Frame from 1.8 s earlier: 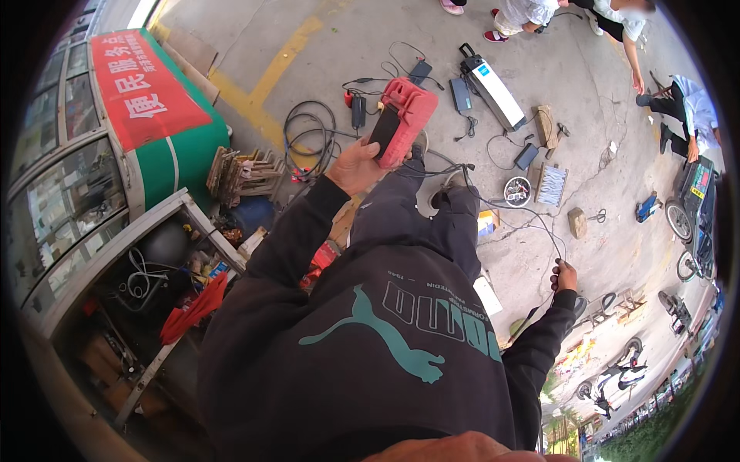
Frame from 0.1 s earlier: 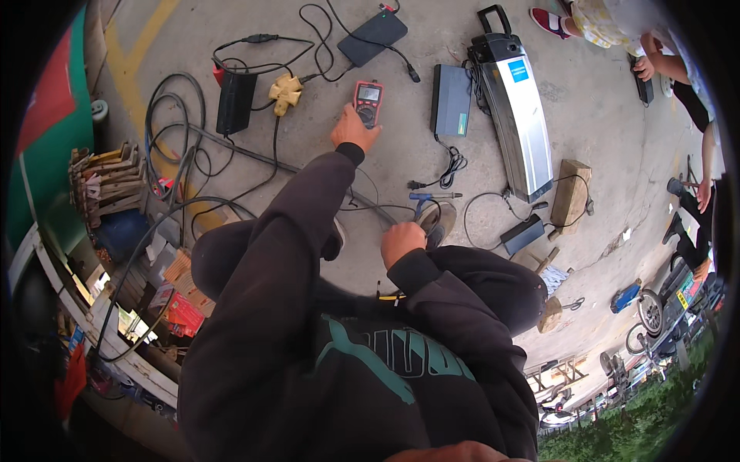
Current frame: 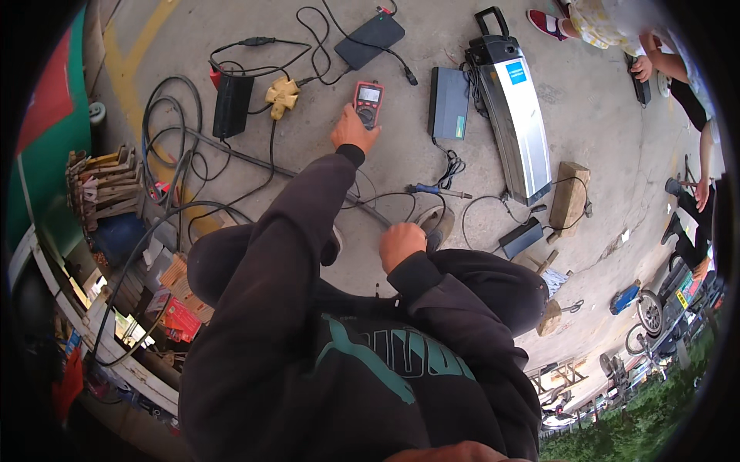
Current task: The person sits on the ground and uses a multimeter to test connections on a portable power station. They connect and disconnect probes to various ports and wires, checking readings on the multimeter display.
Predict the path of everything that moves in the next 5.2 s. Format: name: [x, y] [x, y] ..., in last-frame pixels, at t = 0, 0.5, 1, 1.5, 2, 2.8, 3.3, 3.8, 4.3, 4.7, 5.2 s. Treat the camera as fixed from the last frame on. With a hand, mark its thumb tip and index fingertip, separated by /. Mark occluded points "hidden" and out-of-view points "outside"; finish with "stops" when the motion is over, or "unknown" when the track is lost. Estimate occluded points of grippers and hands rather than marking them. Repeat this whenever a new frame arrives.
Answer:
red-tipped test probe with blue wire: hidden [440, 163] [426, 95] [474, 75] [525, 117] [530, 137] [492, 65] [505, 29] stops
black test probe with blue tape: [439, 191] [419, 150] [450, 149] [569, 204] [539, 175] [545, 154] [547, 129] [551, 70] [537, 65] [532, 59] [529, 61]
left hand: [378, 128]/[351, 109] [432, 150]/[432, 171] [456, 158]/[460, 156] [498, 144]/[503, 118] [504, 190]/[509, 174] [525, 136]/[541, 112] [508, 68]/[513, 55] [512, 44]/[506, 42] stops
right hand: [391, 244]/[394, 246] [362, 223]/[368, 227] [461, 183]/[470, 150] [581, 179]/[586, 173] [530, 144]/[538, 109] [529, 140]/[537, 117] [541, 124]/[550, 90] [543, 59]/[538, 51] [529, 58]/[525, 52] [523, 51]/[518, 47] [520, 55]/[516, 50]

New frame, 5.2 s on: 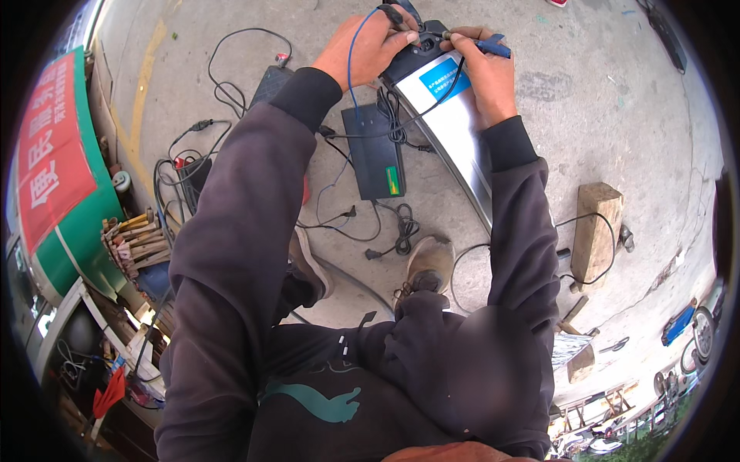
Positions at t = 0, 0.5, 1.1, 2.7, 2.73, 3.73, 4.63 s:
left hand: [411, 33]/[409, 30] [409, 42]/[408, 38] [406, 42]/[404, 38] [413, 31]/[403, 26] [414, 31]/[404, 25] [416, 22]/[405, 21] [399, 24]/[387, 22]

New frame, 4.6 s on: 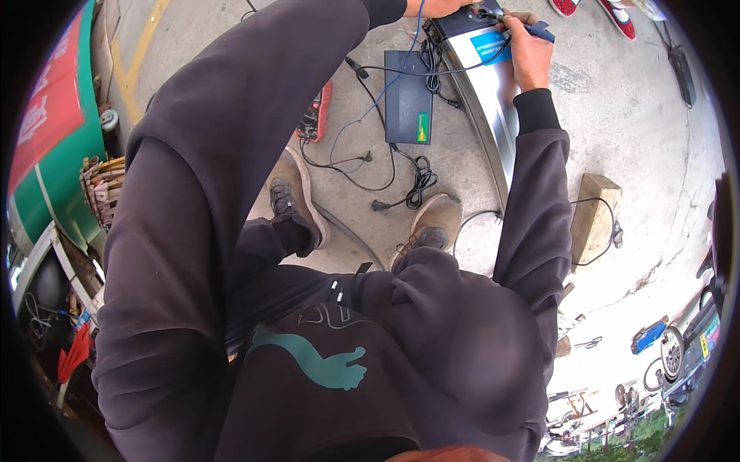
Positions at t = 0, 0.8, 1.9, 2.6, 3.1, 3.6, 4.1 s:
red-tipped test probe with blue wire: hidden hidden hidden hidden [353, 89] [362, 55] [459, 95]
black test probe with blue tape: [520, 24] [533, 32] [548, 32] [535, 33] [544, 34] [593, 130] [536, 120]
black charger output plug and cord: [358, 69] [358, 69] [358, 69] [358, 69] [358, 69] [375, 39] [479, 59]
left hand: outside outside outside outside [346, 85]/[359, 67] [348, 62]/[338, 59] [439, 100]/[428, 94]
right hand: [509, 16]/[504, 14] [522, 23]/[516, 21] [533, 25]/[526, 20] [519, 25]/[515, 20] [529, 24]/[523, 19] [588, 127]/[586, 112] [509, 98]/[510, 81]

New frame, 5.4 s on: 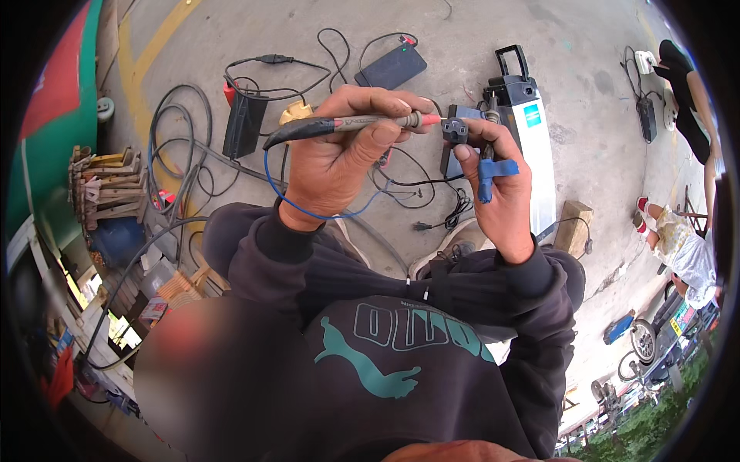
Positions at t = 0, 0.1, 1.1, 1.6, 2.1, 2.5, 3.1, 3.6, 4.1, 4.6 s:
red-tipped test probe with blue wire: [353, 124] [352, 129] [351, 105] [355, 111] [353, 116] [357, 98] [402, 101] [422, 106] [481, 139] [496, 145]
black test probe with blue tape: [487, 154] [482, 152] [461, 156] [461, 153] [463, 150] [515, 129] [494, 122] [469, 112] [535, 146] [546, 152]
black charger output plug and cord: [454, 131] [449, 131] [423, 146] [424, 130] [427, 140] [414, 133] [430, 145] [437, 148] [478, 167] [488, 171]
left hand: [390, 127]/[401, 111] [393, 133]/[399, 114] [392, 132]/[398, 123] [396, 124]/[415, 118] [398, 132]/[420, 127] [392, 119]/[412, 111] [424, 132]/[436, 118] [438, 145]/[441, 134] [462, 167]/[466, 150] [473, 169]/[475, 151]
right hand: [460, 152]/[462, 128] [453, 149]/[454, 125] [432, 160]/[431, 135] [435, 145]/[438, 124] [439, 145]/[442, 121] [490, 129]/[487, 88] [454, 133]/[451, 124] [444, 141]/[442, 128] [486, 156]/[483, 142] [496, 158]/[491, 148]

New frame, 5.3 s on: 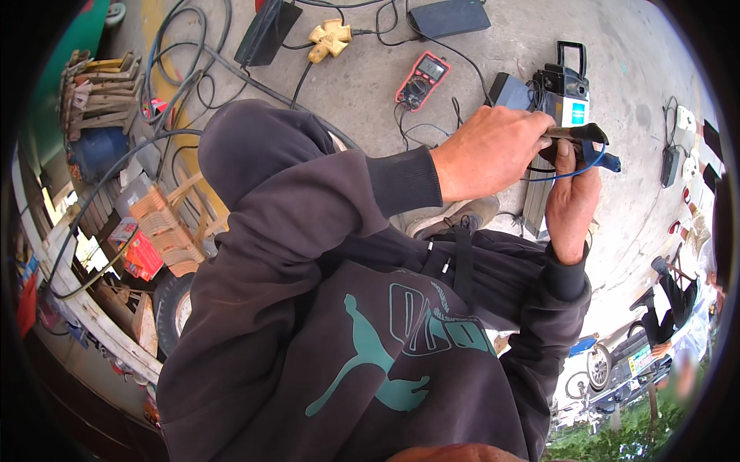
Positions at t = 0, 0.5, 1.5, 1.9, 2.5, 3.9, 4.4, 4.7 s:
red-tipped test probe with blue wire: [569, 133] [505, 85] outside [426, 94] [435, 165] [408, 154] stops
black test probe with blue tape: [594, 158] [544, 116] [393, 186] stops
black charger output plug and cord: [549, 151] [535, 115] [574, 71] [662, 150] [601, 109] [587, 92] stops
left hand: [538, 146]/[549, 128] [503, 107]/[507, 93] [460, 2]/[481, 12] [415, 181]/[411, 175] [444, 152]/[431, 140] [547, 162]/[562, 147] [553, 162]/[565, 148] [551, 160]/[561, 143]
right hand: [561, 144]/[558, 132] [539, 111]/[541, 105] [544, 83]/[554, 58] [674, 154]/[669, 145] [594, 107]/[596, 107] [576, 90]/[582, 90] [577, 89]/[582, 90] [611, 82]/[597, 91]

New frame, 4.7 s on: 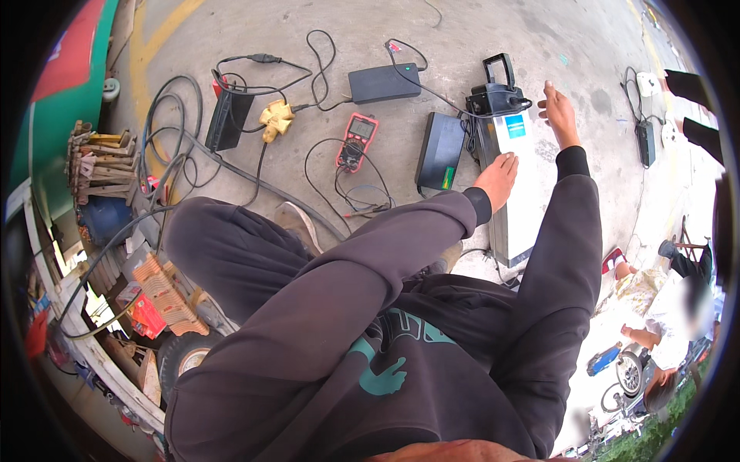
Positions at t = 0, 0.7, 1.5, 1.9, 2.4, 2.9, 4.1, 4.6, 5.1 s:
yellow multi-outlet socket: [275, 118] [275, 118] [275, 118] [275, 118] [275, 118] hidden [248, 179] [264, 163] [271, 165]
black two-prong mains plug and cord: [299, 107] [299, 107] [299, 107] [299, 107] [299, 107] [299, 107] [306, 236] [324, 175] [326, 185]
left hand: [506, 185]/[513, 164] [429, 198]/[433, 188] [386, 232]/[390, 225] [355, 229]/[359, 217] [346, 187]/[338, 169] [290, 126]/[289, 104] [250, 202]/[254, 169] [262, 182]/[273, 153] [268, 185]/[279, 157]
right hand: [548, 81]/[540, 97] [547, 88]/[546, 87] [393, 203]/[398, 201] [408, 456]/[401, 326] [350, 201]/[393, 206] [387, 198]/[386, 189] [326, 244]/[344, 236] [332, 187]/[340, 173] [326, 204]/[334, 189]

